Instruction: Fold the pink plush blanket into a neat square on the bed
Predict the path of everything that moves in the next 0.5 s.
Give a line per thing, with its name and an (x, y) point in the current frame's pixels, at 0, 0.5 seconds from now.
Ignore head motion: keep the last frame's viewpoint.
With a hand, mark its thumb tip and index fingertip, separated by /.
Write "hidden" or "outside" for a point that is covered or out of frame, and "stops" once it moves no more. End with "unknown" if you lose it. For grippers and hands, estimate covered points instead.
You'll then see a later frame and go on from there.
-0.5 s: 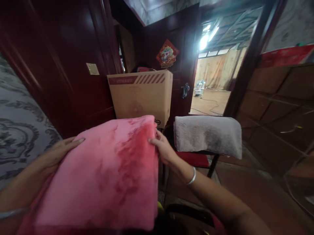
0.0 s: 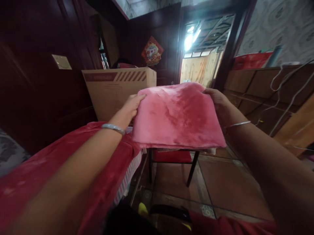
folded pink plush blanket: (177, 116) (187, 126)
left hand: (147, 95)/(146, 97) (162, 109)/(160, 113)

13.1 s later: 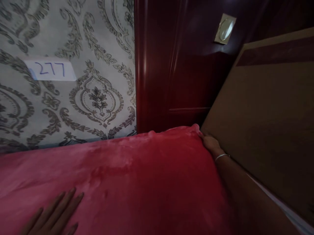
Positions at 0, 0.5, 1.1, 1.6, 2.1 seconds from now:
red-pink plush blanket: (105, 189) (106, 206) (98, 213) (99, 211) (100, 207)
right hand: (201, 138)/(198, 135) (238, 172)/(239, 180) (248, 182)/(244, 181) (271, 192)/(264, 192) outside/(312, 212)

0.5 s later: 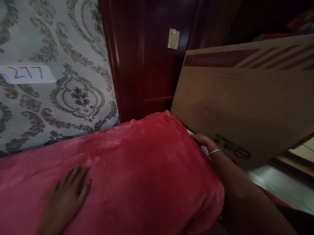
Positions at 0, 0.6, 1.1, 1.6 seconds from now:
left hand: (87, 183)/(85, 170) (82, 182)/(86, 183) (86, 182)/(88, 182) (87, 181)/(89, 181)
right hand: (188, 135)/(189, 139) (190, 137)/(189, 137) (199, 139)/(198, 140) (214, 144)/(212, 142)

